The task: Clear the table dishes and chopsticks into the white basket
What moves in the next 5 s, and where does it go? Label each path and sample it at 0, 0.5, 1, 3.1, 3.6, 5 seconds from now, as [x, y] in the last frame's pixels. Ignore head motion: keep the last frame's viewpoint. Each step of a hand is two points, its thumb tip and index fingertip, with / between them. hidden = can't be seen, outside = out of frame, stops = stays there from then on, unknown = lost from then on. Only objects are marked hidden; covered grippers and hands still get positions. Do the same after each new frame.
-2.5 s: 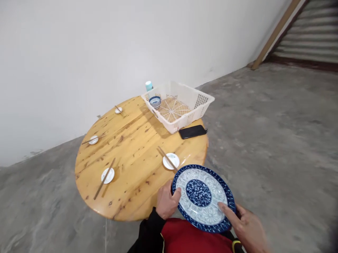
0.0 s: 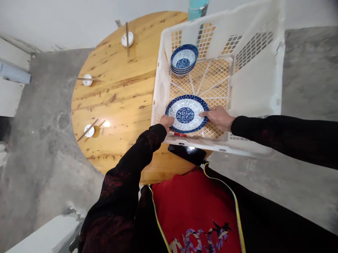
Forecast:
blue and white patterned plate: [186, 115] [184, 116] [183, 116] [193, 111] stops
wooden chopsticks: [142, 155] [142, 155] [142, 155] [142, 155] [143, 159] [66, 128]
wooden chopsticks: [88, 130] [88, 130] [88, 130] [88, 130] [88, 130] [71, 130]
right hand: [198, 116]/[202, 115] [197, 119]/[198, 118] [195, 121]/[196, 120] unknown

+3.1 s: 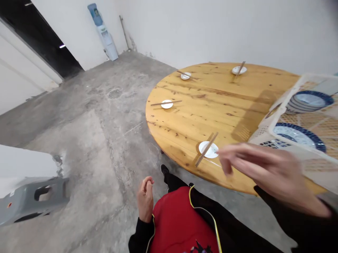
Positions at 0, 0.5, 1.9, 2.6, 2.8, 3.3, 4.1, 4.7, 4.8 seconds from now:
wooden chopsticks: [206, 149] [207, 146] [152, 79] [162, 73] [162, 73] [171, 64] [194, 55] [199, 55] [201, 53]
wooden chopsticks: [166, 103] [166, 103] [159, 90] hidden hidden hidden hidden hidden hidden
wooden chopsticks: [184, 74] [184, 74] [184, 74] [184, 74] [184, 74] [187, 70] [193, 64] hidden hidden
wooden chopsticks: [240, 70] [240, 70] [240, 70] [240, 70] [240, 70] [240, 70] [240, 70] [247, 75] [247, 77]
left hand: [150, 180]/[152, 178] [146, 135]/[149, 136] [145, 95]/[146, 98] [164, 71]/[166, 73] [174, 69]/[178, 67] unknown

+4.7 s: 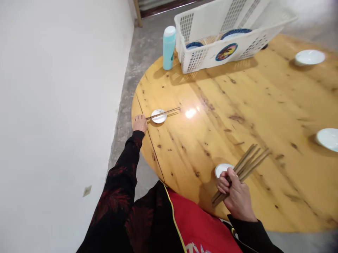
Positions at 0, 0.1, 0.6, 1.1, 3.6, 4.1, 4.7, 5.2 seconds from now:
wooden chopsticks: [239, 174] [235, 172] [223, 147] [256, 162] outside outside outside outside
wooden chopsticks: [163, 113] [164, 113] [202, 138] [230, 150] hidden hidden hidden hidden
small white dish: [159, 116] [159, 116] [159, 116] [159, 116] [171, 117] [221, 166] [216, 162] [219, 160]
left hand: [145, 121]/[144, 118] [144, 120]/[145, 119] [188, 158]/[189, 162] [228, 179]/[223, 185] [172, 123]/[174, 127] [220, 166]/[217, 172] [218, 165]/[217, 171] [226, 171]/[229, 172]
right hand: [228, 168]/[224, 176] [221, 164]/[220, 172] [217, 145]/[209, 149] [254, 155]/[235, 160] [288, 232]/[273, 244] outside outside outside

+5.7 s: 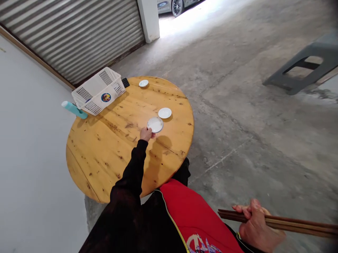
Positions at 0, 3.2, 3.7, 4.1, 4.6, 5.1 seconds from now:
wooden chopsticks: [277, 223] [196, 43] [184, 39] [169, 43] [153, 48] [142, 54]
small white dish: [155, 124] [144, 86] [143, 87] [144, 81] stops
small white dish: [165, 113] [145, 88] hidden hidden hidden hidden
left hand: [151, 130]/[153, 130] [143, 87]/[143, 90] [143, 88]/[143, 92] [143, 82]/[140, 86] [149, 78]/[145, 83] [147, 80]/[144, 86]
right hand: [250, 197]/[250, 213] [189, 51]/[197, 50] [178, 44]/[184, 44] unknown

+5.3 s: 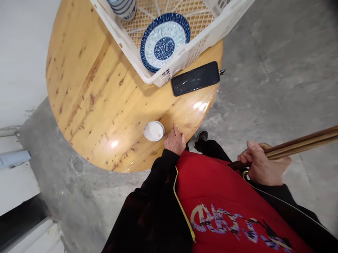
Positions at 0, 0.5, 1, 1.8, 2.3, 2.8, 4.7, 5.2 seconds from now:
wooden chopsticks: [285, 149] [272, 115] hidden outside outside [195, 6] outside outside
left hand: [183, 135]/[176, 126] [181, 132]/[176, 124] [290, 85]/[255, 95] [184, 85]/[170, 82] [152, 141]/[153, 143] [153, 137]/[152, 138] stops
right hand: [245, 142]/[252, 157] [237, 116]/[249, 133] outside/[312, 26] outside unknown

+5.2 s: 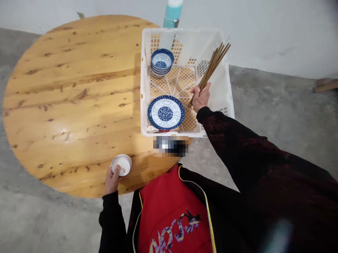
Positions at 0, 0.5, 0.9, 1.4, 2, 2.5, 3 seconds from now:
wooden chopsticks: [209, 73] [196, 105] [193, 109] stops
small white dish: [121, 165] [121, 166] [122, 166] [122, 166] [121, 170] [120, 167] [135, 140]
left hand: [119, 165]/[119, 165] [120, 165]/[119, 166] [119, 165]/[119, 166] [121, 166]/[121, 167] [117, 172]/[118, 171] [116, 173]/[117, 174] [124, 143]/[123, 135]
right hand: [198, 88]/[198, 87] [189, 105]/[188, 108] [190, 110]/[193, 111] unknown

